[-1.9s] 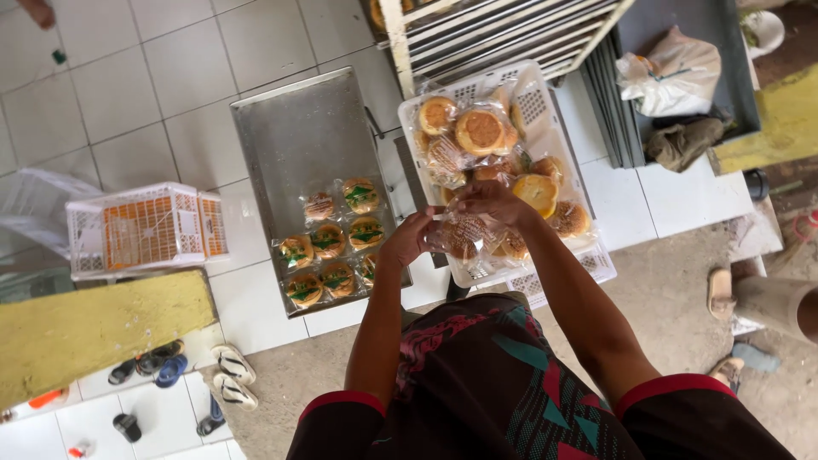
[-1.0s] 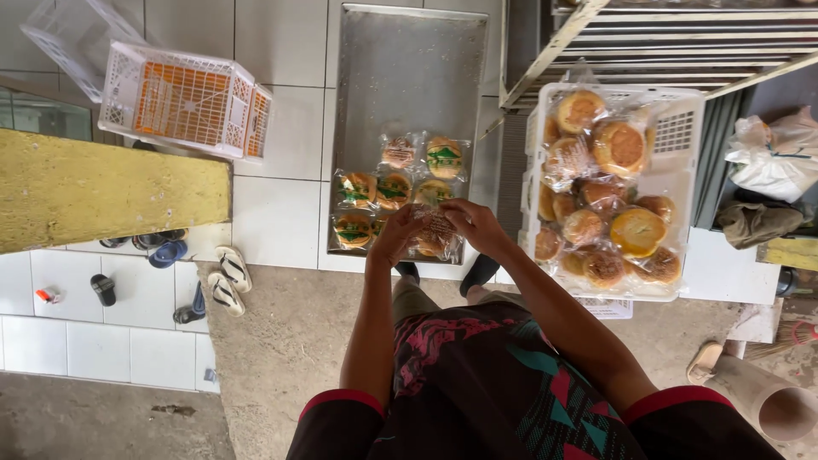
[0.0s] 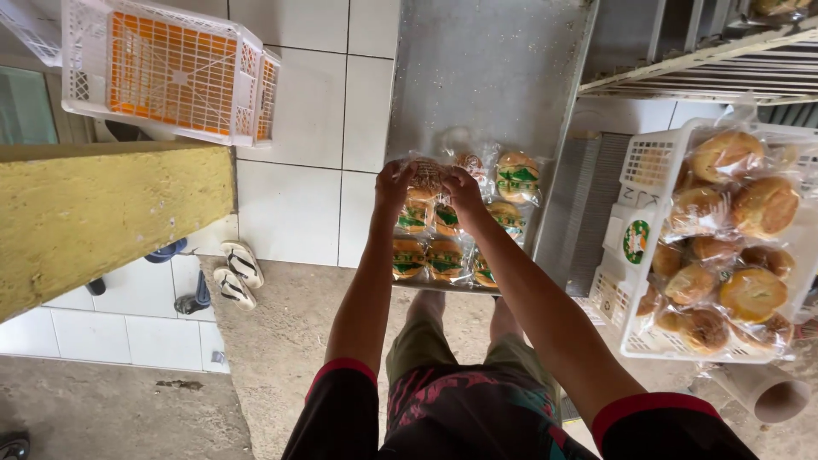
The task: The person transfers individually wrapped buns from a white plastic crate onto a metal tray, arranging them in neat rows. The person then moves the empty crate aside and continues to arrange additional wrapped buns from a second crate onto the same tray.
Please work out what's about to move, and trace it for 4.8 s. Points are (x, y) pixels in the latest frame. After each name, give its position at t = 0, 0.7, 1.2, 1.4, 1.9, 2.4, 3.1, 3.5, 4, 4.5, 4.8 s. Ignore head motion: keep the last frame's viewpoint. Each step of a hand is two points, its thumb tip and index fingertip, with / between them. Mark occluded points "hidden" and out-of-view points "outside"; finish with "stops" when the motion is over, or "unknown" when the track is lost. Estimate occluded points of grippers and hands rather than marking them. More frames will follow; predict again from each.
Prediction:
wrapped brown bun with white lettering: (426, 180) (415, 167) (416, 148) stops
wrapped brown seeded bun with white lettering: (702, 330) (702, 330) (702, 330) (702, 330) (702, 330) (702, 330) (702, 330) (718, 304) (719, 316) (712, 316) (697, 324)
left hand: (418, 163)/(407, 164) (407, 161)/(395, 149) (403, 189)/(387, 178) (407, 233)/(395, 223) (432, 287)/(426, 278) (571, 274)/(561, 267) (715, 300)/(699, 286) (733, 321)/(705, 289) (739, 316)/(712, 289) (739, 321)/(711, 283) (717, 316)/(695, 269)
right hand: (441, 177)/(442, 173) (430, 170)/(436, 165) (447, 202)/(454, 195) (473, 241)/(476, 234) (571, 309)/(571, 302) (686, 348)/(684, 341) (758, 343)/(769, 341) (738, 305)/(741, 303) (763, 340)/(735, 322) (772, 323)/(754, 306) (725, 320)/(711, 290)

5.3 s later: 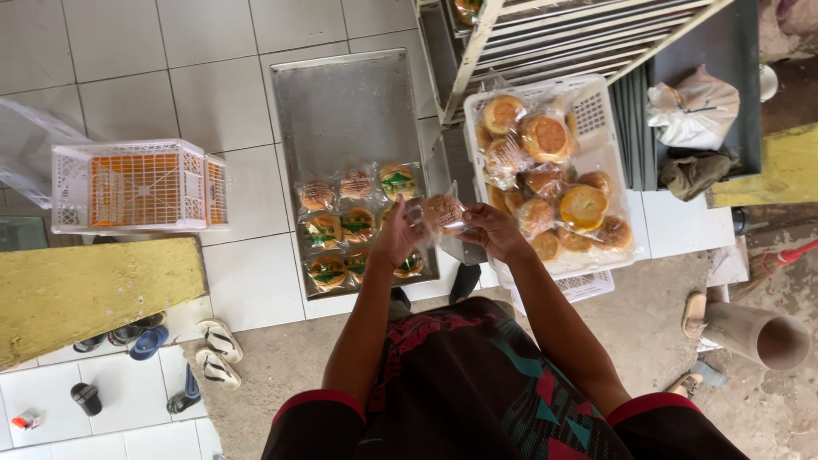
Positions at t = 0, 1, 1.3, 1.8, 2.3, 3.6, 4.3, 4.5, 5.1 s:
wrapped brown seeded bun with white lettering: (442, 213) (395, 144) (393, 149) (383, 130) stops
wrapped golden bun with white lettering: (536, 215) (536, 215) (536, 215) (536, 215) (536, 215) (524, 205) (524, 207) (521, 210) (476, 228)
left hand: (397, 193)/(418, 198) (388, 149)/(377, 143) (387, 158)/(378, 150) (396, 173)/(385, 159) (428, 283)/(424, 284) (525, 204)/(517, 185) (529, 212)/(517, 192) (531, 209)/(519, 193) (467, 210)/(464, 204)
right hand: (464, 215)/(468, 211) (415, 152)/(412, 146) (410, 161)/(411, 154) (414, 166)/(412, 162) (454, 275)/(452, 270) (566, 229)/(564, 234) (535, 216)/(530, 223) (534, 220)/(531, 227) (481, 229)/(485, 211)

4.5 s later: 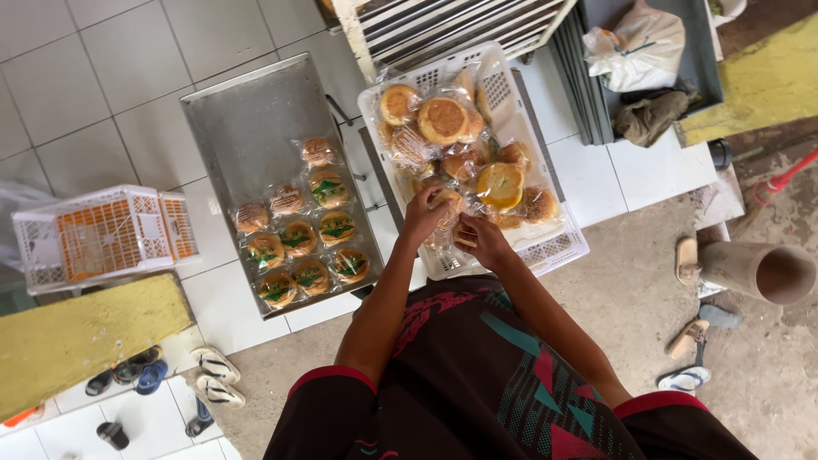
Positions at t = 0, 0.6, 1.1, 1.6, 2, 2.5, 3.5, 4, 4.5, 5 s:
wrapped golden bun with white lettering: (445, 207) (395, 234) (310, 212) (260, 164) (271, 149) stops
wrapped yellow bun with green label: (500, 185) (500, 185) (500, 185) (500, 185) (500, 185) (500, 185) (500, 185) (500, 185) (500, 185) (481, 177)
left hand: (454, 204)/(443, 190) (388, 217)/(390, 210) (297, 217)/(299, 210) (254, 174)/(259, 172) (280, 164)/(275, 161) (288, 170)/(275, 163) (306, 288)/(311, 284) (330, 253)/(333, 249) (432, 211)/(437, 206) (412, 218)/(418, 214)
right hand: (461, 214)/(463, 220) (402, 234)/(409, 214) (321, 209)/(334, 195) (276, 169)/(293, 158) (283, 160)/(295, 139) (282, 157)/(289, 142) (424, 238)/(413, 248) (501, 214)/(494, 214) (506, 180)/(524, 156) (488, 180)/(500, 172)

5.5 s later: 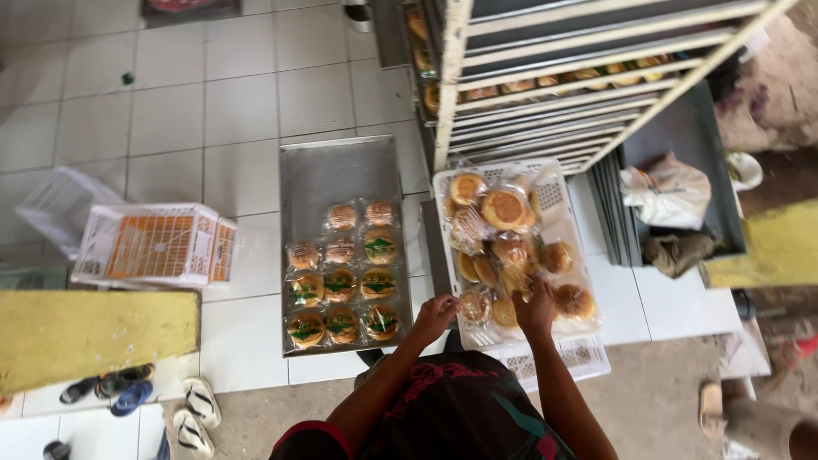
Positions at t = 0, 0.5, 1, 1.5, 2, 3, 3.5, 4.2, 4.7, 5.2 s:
wrapped yellow bun with green label: (516, 277) (439, 266) (346, 244) (299, 242) (302, 216) (294, 207) stops
wrapped round golden bun: (506, 310) (506, 310) (506, 310) (506, 310) (506, 310) (506, 310) (506, 310) (506, 310) (506, 310) (489, 301)
left hand: (460, 307)/(461, 304) (444, 257)/(447, 263) (341, 242)/(340, 244) (276, 233)/(280, 243) (293, 224)/(292, 230) (308, 238)/(294, 231) (310, 304)/(296, 294) (369, 329)/(361, 317) (451, 287)/(449, 277) (485, 294)/(468, 276)
right hand: (513, 292)/(526, 276) (437, 291)/(441, 269) (385, 229)/(391, 214) (305, 229)/(321, 213) (312, 210)/(326, 206) (336, 236)/(343, 233) (397, 293)/(397, 296) (506, 325)/(500, 323) (521, 289)/(525, 285) (489, 293)/(501, 285)

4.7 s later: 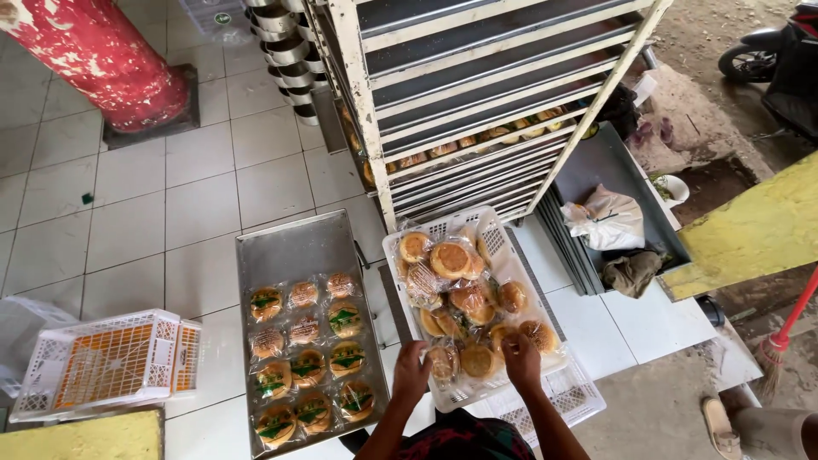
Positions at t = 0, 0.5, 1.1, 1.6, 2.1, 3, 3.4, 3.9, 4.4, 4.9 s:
wrapped round golden bun: (478, 360) (473, 364) (470, 353) (474, 348) (355, 315) (255, 277) (255, 258) (252, 250) (233, 247) (233, 247)
left hand: (430, 356)/(426, 346) (466, 357)/(447, 341) (464, 358)/(456, 364) (460, 351)/(451, 346) (366, 325)/(360, 313) (262, 288)/(261, 290) (264, 272)/(255, 266) (266, 269)/(245, 254) (244, 319)/(241, 312) (276, 397)/(272, 390)
right hand: (501, 344)/(504, 340) (471, 354)/(482, 344) (469, 361)/(481, 354) (469, 350)/(492, 331) (386, 316)/(385, 308) (272, 280)/(286, 268) (274, 263)/(287, 255) (271, 260)/(285, 248) (294, 307)/(302, 301) (371, 379)/(372, 373)

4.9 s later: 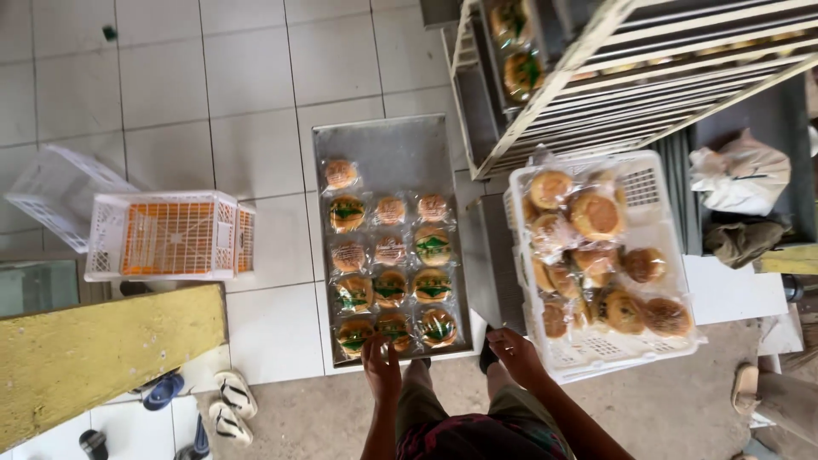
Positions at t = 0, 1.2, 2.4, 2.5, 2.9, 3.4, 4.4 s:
wrapped brown sesame bun: (666, 316) (662, 304) (661, 303) (662, 303) (603, 290) (468, 268) (384, 194)
left hand: (393, 348)/(388, 340) (591, 313)/(589, 303) (611, 285)/(603, 285) (615, 281)/(600, 278) (602, 284)/(583, 269) (466, 274)/(450, 260) (383, 201)/(373, 194)
right hand: (494, 348)/(491, 339) (666, 308)/(679, 303) (664, 308)/(674, 297) (672, 306)/(670, 293) (621, 295)/(613, 281) (476, 268)/(479, 257) (385, 201)/(395, 197)

